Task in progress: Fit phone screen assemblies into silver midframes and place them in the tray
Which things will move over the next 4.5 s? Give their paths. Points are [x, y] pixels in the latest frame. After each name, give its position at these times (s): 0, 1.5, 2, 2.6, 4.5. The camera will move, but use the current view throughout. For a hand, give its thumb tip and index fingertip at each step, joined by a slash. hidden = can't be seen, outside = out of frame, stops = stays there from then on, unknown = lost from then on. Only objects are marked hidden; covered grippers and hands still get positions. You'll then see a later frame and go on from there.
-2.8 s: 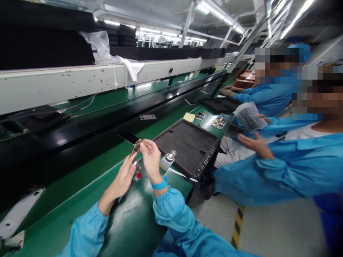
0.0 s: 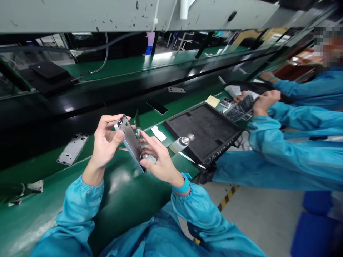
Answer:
silver phone midframe: [130, 144] [145, 167] [124, 146] [118, 144] hidden
phone screen assembly: [139, 136] [144, 167] [125, 145] [116, 143] [171, 97]
left hand: [122, 131]/[120, 118] [134, 126]/[148, 133] [103, 115]/[114, 115] [78, 119]/[99, 116] [164, 84]/[158, 84]
right hand: [140, 163]/[139, 132] [154, 132]/[148, 152] [145, 158]/[147, 180] [123, 175]/[122, 181] [209, 126]/[212, 119]

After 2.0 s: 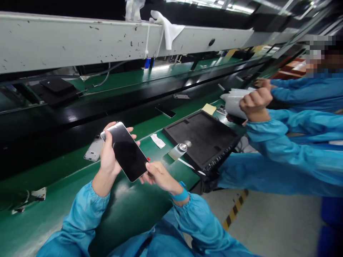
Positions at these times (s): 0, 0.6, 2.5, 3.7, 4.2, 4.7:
phone screen assembly: [125, 151] [118, 150] [170, 107] stops
silver phone midframe: [181, 96] [181, 96] [181, 96] [171, 97] [157, 108] [185, 165]
phone screen assembly: hidden hidden [205, 131] [212, 130] [237, 120] [202, 126]
left hand: [106, 125]/[116, 125] [85, 129]/[103, 125] [162, 94]/[157, 95] [198, 83]/[192, 75] [190, 73]/[208, 84] [188, 130]/[211, 153]
right hand: [144, 164]/[147, 186] [124, 180]/[123, 186] [208, 134]/[211, 126] [220, 133]/[218, 131] [259, 112]/[261, 116] [210, 125]/[216, 126]

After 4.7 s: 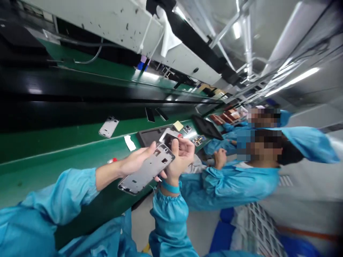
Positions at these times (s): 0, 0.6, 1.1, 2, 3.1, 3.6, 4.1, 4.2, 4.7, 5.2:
silver phone midframe: [147, 169] [124, 145] [100, 139] [96, 176] [110, 143] [113, 148] [123, 172] [124, 177] [125, 178] [107, 148]
phone screen assembly: [170, 139] [136, 137] [113, 108] [171, 162] [119, 140] [115, 143] [124, 172] [125, 177] [127, 179] [112, 149]
left hand: [158, 140]/[170, 165] [130, 145]/[134, 138] [90, 111]/[116, 120] [80, 128]/[127, 129] [104, 137]/[105, 118] [109, 139]/[111, 119] [119, 135]/[133, 147] [122, 140]/[134, 149] [129, 143]/[134, 149] [87, 106]/[103, 115]
right hand: [176, 140]/[180, 142] [152, 136]/[147, 138] [114, 151]/[117, 157] [163, 184]/[145, 157] [110, 175]/[120, 139] [98, 175]/[108, 139] [143, 144]/[120, 155] [144, 149]/[127, 161] [142, 146]/[127, 164] [116, 166]/[108, 181]

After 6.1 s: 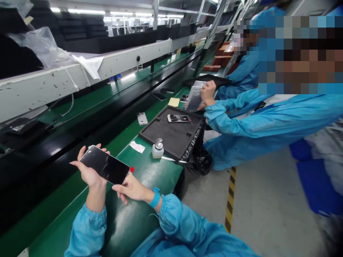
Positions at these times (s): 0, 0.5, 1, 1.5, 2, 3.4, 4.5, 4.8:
phone screen assembly: [106, 165] [121, 139] [129, 125] [134, 117] stops
silver phone midframe: [142, 119] [142, 119] [142, 119] [142, 119] [143, 115] [115, 159] [110, 172] [121, 176]
phone screen assembly: [179, 119] [179, 119] [178, 118] [177, 119] [178, 120] [139, 165] [141, 166] [134, 168]
right hand: [111, 189]/[119, 198] [180, 128]/[173, 139] [180, 118]/[182, 115] [177, 121]/[183, 117] [177, 123]/[185, 119] [135, 147]/[136, 150] [136, 149]/[137, 151] [127, 151]/[129, 156]

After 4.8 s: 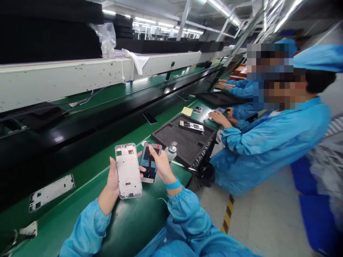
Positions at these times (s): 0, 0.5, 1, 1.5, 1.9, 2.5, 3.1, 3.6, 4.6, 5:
silver phone midframe: [129, 171] [125, 174] [129, 173] [135, 169] [140, 170] [115, 158] [96, 169] [104, 173] [84, 182] [81, 169]
phone screen assembly: [150, 163] [150, 154] [150, 155] [141, 149] [143, 150] [117, 137] [132, 151] [140, 154] [156, 154] [136, 166]
left hand: [111, 156]/[142, 154] [126, 165]/[142, 163] [127, 170]/[143, 164] [147, 187]/[145, 154] [152, 194]/[146, 153] [125, 165]/[125, 147] [86, 166]/[128, 163] [85, 168]/[133, 162] [84, 170]/[134, 170] [79, 160]/[82, 135]
right hand: [149, 144]/[146, 150] [143, 142]/[143, 147] [144, 144]/[144, 148] [150, 144]/[148, 144] [152, 146]/[151, 145] [142, 158]/[146, 162] [141, 161]/[141, 163] [140, 163]/[127, 168] [158, 180]/[144, 163] [145, 189]/[137, 162]

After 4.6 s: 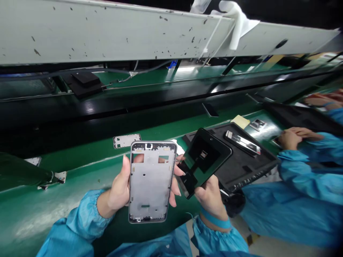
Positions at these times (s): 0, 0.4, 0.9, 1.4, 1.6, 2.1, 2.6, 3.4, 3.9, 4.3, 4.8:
silver phone midframe: [152, 181] [136, 152] [139, 153] [150, 155] [149, 155] [146, 153] [156, 179] [146, 165] [134, 154] [131, 151] [130, 151]
phone screen assembly: [204, 161] [173, 165] [166, 170] [154, 149] [151, 150] [148, 151] [156, 179] [146, 165] [134, 153] [131, 151] [131, 151]
left hand: [125, 151]/[180, 173] [121, 138]/[124, 111] [131, 151]/[129, 118] [153, 159]/[148, 129] [152, 157]/[148, 129] [147, 146]/[146, 127] [152, 146]/[168, 152] [135, 131]/[147, 136] [103, 124]/[124, 124] [95, 127]/[118, 125] [100, 124]/[120, 122]
right hand: [198, 192]/[180, 164] [178, 195]/[176, 162] [167, 196]/[164, 163] [153, 182]/[152, 145] [151, 181]/[151, 143] [142, 176]/[142, 151] [176, 150]/[154, 164] [163, 162]/[151, 173] [145, 174]/[151, 189] [134, 185]/[133, 188] [152, 164]/[145, 182]

